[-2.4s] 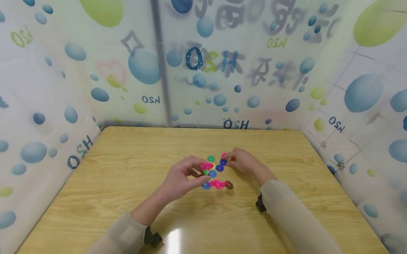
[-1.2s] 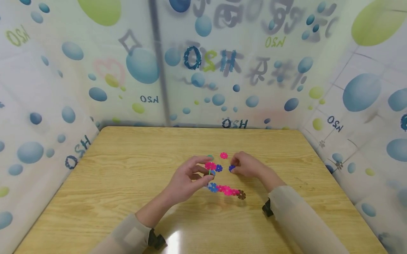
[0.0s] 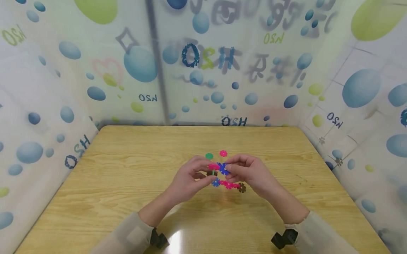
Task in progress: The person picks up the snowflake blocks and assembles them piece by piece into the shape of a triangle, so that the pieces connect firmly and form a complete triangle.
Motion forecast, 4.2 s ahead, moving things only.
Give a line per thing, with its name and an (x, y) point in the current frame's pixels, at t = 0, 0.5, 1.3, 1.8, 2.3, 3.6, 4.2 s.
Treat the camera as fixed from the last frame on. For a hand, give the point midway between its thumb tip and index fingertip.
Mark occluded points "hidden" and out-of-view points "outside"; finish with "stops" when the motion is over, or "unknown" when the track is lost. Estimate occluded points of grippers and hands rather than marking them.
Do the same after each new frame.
multicolored snowflake block assembly: (218, 177) (220, 178) (220, 178) (219, 179) (220, 179) (207, 176) (213, 177)
dark blue snowflake block: (225, 169) (223, 170) (221, 170) (220, 170) (217, 171) (208, 168) (212, 168)
left hand: (214, 173) (210, 170) (210, 171) (213, 171) (216, 171) (205, 169) (209, 170)

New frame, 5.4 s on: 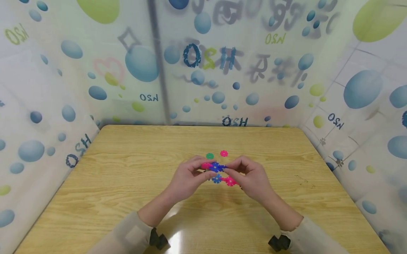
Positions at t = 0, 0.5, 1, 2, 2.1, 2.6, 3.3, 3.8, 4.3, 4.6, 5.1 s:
multicolored snowflake block assembly: (217, 175) (212, 174) (213, 176) (213, 179) (213, 178) (211, 180) (210, 181) (209, 180) (211, 179) stops
dark blue snowflake block: (215, 167) (214, 167) (213, 168) (210, 170) (210, 170) (204, 171) (202, 172) (202, 171) (204, 171) stops
dark blue snowflake block: (222, 167) (222, 167) (220, 167) (217, 169) (217, 169) (214, 172) (212, 172) (212, 172) (214, 171) stops
pink snowflake block: (224, 153) (224, 153) (224, 153) (224, 153) (224, 153) (224, 153) (224, 153) (227, 157) (228, 164) (227, 170) (226, 172)
left hand: (213, 168) (214, 168) (217, 168) (215, 171) (216, 171) (210, 174) (208, 174) (208, 174) (210, 173) stops
right hand: (222, 170) (223, 169) (221, 169) (219, 171) (219, 171) (222, 165) (222, 152) (224, 157) (227, 162) (226, 168) (225, 169)

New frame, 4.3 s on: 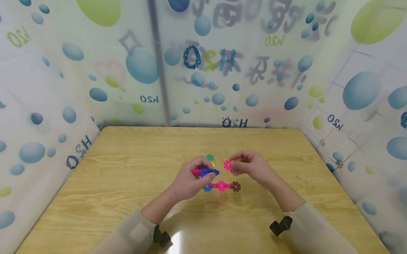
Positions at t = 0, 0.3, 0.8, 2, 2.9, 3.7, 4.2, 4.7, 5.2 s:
dark blue snowflake block: (204, 171) (205, 172) (206, 172) (205, 175) (196, 168) (194, 168) (195, 168) (197, 169) (198, 169)
dark blue snowflake block: (214, 171) (215, 172) (216, 172) (214, 176) (204, 168) (202, 168) (204, 168) stops
pink snowflake block: (228, 165) (227, 171) (226, 172) (222, 176) (212, 170) (212, 170) (213, 170) (215, 170) (216, 171)
light blue snowflake block: hidden hidden hidden hidden hidden (212, 175) (228, 171) (233, 172) (230, 169)
right hand: (227, 163) (226, 169) (224, 170) (219, 174) (217, 163) (212, 171) (225, 171) (229, 173) (228, 170)

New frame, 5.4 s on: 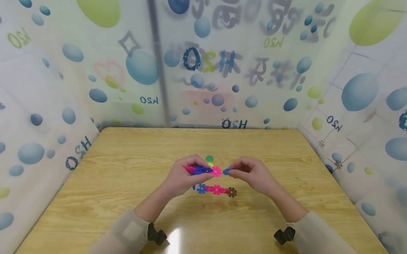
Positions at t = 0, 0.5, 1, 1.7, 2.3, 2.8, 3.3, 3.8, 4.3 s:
pink snowflake block: (216, 171) (216, 171) (216, 172) (216, 172) (213, 169) (208, 167) (208, 166) (211, 168) (211, 169)
light blue snowflake block: (226, 171) (225, 170) (225, 170) (223, 170) (221, 168) (218, 166) (217, 166) (220, 169) (221, 168)
right hand: (226, 172) (226, 171) (224, 172) (223, 172) (222, 170) (220, 160) (213, 165) (208, 165) (210, 167)

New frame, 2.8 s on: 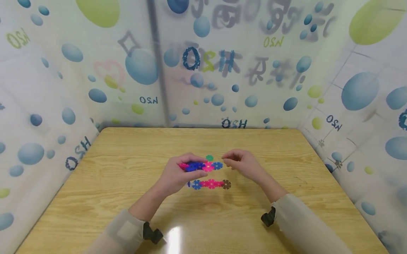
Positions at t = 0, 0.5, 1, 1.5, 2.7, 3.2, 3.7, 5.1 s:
multicolored snowflake block assembly: (203, 176) (202, 176) (204, 178) (205, 178) (204, 178) (205, 179) (206, 178) (202, 168)
dark blue snowflake block: (200, 166) (199, 165) (202, 168) (202, 167) (203, 167) (205, 169) (206, 169) (197, 157)
pink snowflake block: (208, 167) (208, 166) (211, 168) (211, 169) (211, 169) (213, 170) (214, 170) (205, 157)
light blue snowflake block: (218, 166) (217, 165) (220, 168) (220, 168) (220, 168) (222, 170) (223, 170) (213, 153)
yellow snowflake block: hidden hidden hidden hidden (233, 168) (233, 169) (232, 170) (221, 152)
left hand: (203, 167) (203, 167) (206, 169) (206, 170) (206, 170) (208, 171) (209, 171) (200, 157)
right hand: (219, 160) (213, 165) (208, 165) (210, 167) (231, 166) (230, 165) (229, 166) (232, 170)

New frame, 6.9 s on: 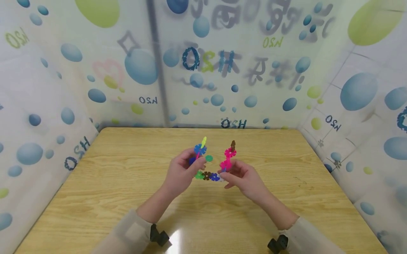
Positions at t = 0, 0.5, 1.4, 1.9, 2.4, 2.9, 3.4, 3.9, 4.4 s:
multicolored snowflake block assembly: (211, 169) (210, 172) (207, 176) (207, 176) (207, 176) (197, 176) (198, 178) (203, 181) (211, 181)
light blue snowflake block: (200, 150) (197, 155) (195, 163) (196, 164) (194, 164) (184, 165) (186, 166) (193, 169) (201, 170)
yellow snowflake block: (203, 143) (199, 148) (197, 158) (198, 159) (198, 161) (189, 161) (190, 164) (198, 167) (206, 168)
green snowflake block: (209, 158) (209, 158) (209, 158) (209, 158) (209, 158) (209, 158) (208, 157) (216, 159) (220, 153)
left hand: (201, 158) (203, 154) (211, 163) (209, 161) (208, 164) (198, 164) (199, 167) (206, 171) (213, 172)
right hand: (218, 171) (216, 176) (214, 179) (213, 181) (213, 180) (215, 159) (205, 158) (215, 158) (223, 153)

